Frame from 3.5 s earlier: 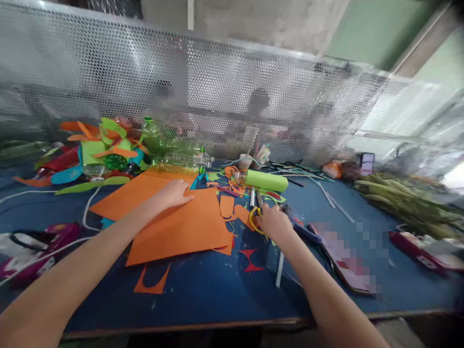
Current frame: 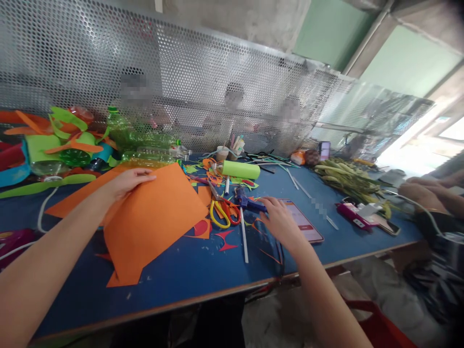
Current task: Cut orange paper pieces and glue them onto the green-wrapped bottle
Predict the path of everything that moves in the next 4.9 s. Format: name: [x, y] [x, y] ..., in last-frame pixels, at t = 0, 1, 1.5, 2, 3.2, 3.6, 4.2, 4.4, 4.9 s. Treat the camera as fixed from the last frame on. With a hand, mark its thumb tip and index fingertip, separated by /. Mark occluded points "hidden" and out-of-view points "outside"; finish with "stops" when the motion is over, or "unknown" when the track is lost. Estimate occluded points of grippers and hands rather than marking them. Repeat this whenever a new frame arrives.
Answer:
orange paper sheet: [151, 218] [163, 218] [162, 204] [185, 203] [185, 210] [187, 208] [192, 210] stops
scissors with yellow and red handles: [220, 208] [218, 207] [223, 195] [204, 203] stops
left hand: [160, 177]/[157, 176] [158, 181]/[156, 180] [150, 174]/[152, 171] [161, 179]/[166, 169] [168, 187]/[169, 172] [169, 186]/[170, 171] [171, 189]/[172, 179] [170, 191]/[172, 177] [170, 193]/[171, 179]
right hand: [263, 212]/[259, 202] [218, 214]/[227, 211] [223, 201]/[225, 202] [224, 183]/[212, 187] [226, 189]/[218, 182] [217, 196]/[218, 190] [220, 193]/[221, 187] stops

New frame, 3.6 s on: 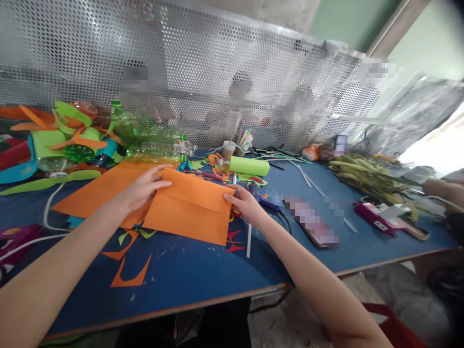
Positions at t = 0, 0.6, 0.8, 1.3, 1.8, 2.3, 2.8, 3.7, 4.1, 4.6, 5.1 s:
orange paper sheet: [192, 207] [197, 209] [196, 210] [198, 212] [197, 220] [197, 222] [192, 217] [182, 240] [178, 245] [184, 237] [182, 217]
bottle wrapped in green paper: [248, 166] [248, 166] [248, 166] [248, 166] [248, 166] [248, 166] [248, 166] [248, 166] [248, 165] [197, 165] [185, 166]
left hand: [173, 183]/[174, 168] [175, 187]/[177, 176] [174, 188]/[176, 174] [174, 191]/[175, 176] [174, 183]/[173, 188] [173, 187]/[175, 188] unknown
right hand: [224, 195]/[224, 187] [227, 192]/[227, 184] [227, 191]/[226, 184] [227, 191]/[227, 186] [225, 193]/[224, 186] [225, 193]/[224, 187] [228, 189]/[226, 197] [226, 197]/[220, 186] [238, 163]/[232, 152] [203, 162]/[203, 153] [215, 188]/[214, 178]

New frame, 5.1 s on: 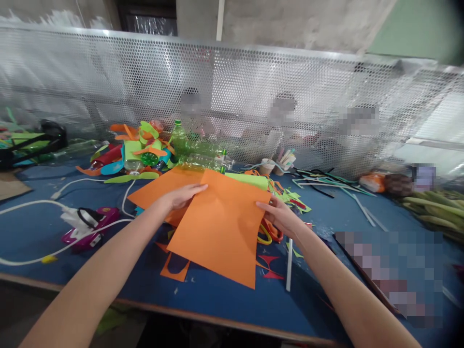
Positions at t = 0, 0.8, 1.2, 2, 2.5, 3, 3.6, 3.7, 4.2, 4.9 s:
orange paper sheet: [221, 227] [220, 223] [222, 214] [225, 201] [218, 229] [210, 248] [211, 255] [209, 260] [206, 210] [211, 222]
left hand: [209, 187]/[214, 189] [205, 191]/[209, 185] [203, 188]/[206, 180] [239, 242]/[236, 207] [211, 187]/[201, 169] [201, 205]/[203, 201] [197, 207]/[202, 204] [197, 205]/[203, 199] [223, 255]/[223, 220] [185, 248]/[198, 238]
right hand: [257, 205]/[254, 195] [253, 210]/[250, 205] [255, 207]/[254, 201] [246, 217]/[242, 205] [252, 209]/[250, 205] [247, 222]/[242, 212] [246, 220]/[240, 208] [244, 221]/[240, 209] [245, 215]/[248, 205] [241, 239]/[234, 227]

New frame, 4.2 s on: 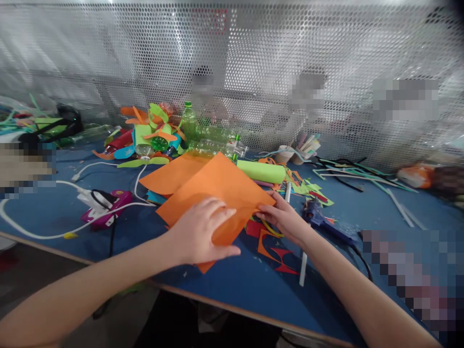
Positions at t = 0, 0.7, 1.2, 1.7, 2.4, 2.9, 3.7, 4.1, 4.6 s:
orange paper sheet: [215, 198] [220, 211] [214, 230] [216, 221] stops
left hand: [233, 246]/[233, 210] [194, 235]/[207, 226] [188, 256]/[198, 251] [180, 240]/[181, 231] [179, 238]/[183, 225] [180, 240]/[190, 230] [191, 251]/[204, 250] [190, 259]/[201, 251] [177, 260]/[189, 250]
right hand: [258, 205]/[261, 195] [253, 231]/[246, 217] [246, 270]/[238, 259] [250, 247]/[256, 245] [250, 242]/[260, 236] [249, 240]/[258, 242] [232, 264]/[211, 250] [236, 263]/[218, 250] [260, 268]/[242, 253]

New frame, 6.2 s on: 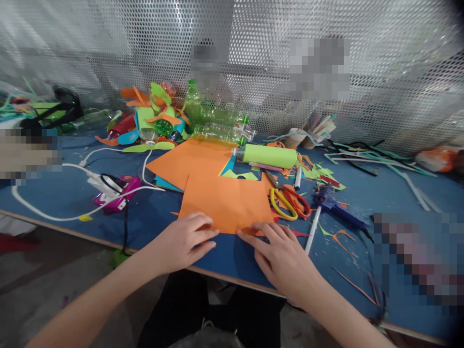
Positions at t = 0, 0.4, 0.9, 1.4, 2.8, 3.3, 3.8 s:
orange paper sheet: [226, 205] [224, 206] [245, 152] [244, 166] [265, 154] [264, 155] [239, 132]
left hand: [212, 243]/[221, 234] [188, 231]/[195, 208] [173, 154]/[141, 113] [229, 154]/[230, 155] [240, 165]/[251, 157] [273, 180]/[266, 169] [250, 163]/[250, 156]
right hand: [258, 246]/[240, 235] [250, 232]/[243, 208] [291, 173]/[286, 167] [277, 174]/[280, 176] [300, 167]/[301, 171] [297, 166]/[296, 166] [283, 192]/[288, 190]

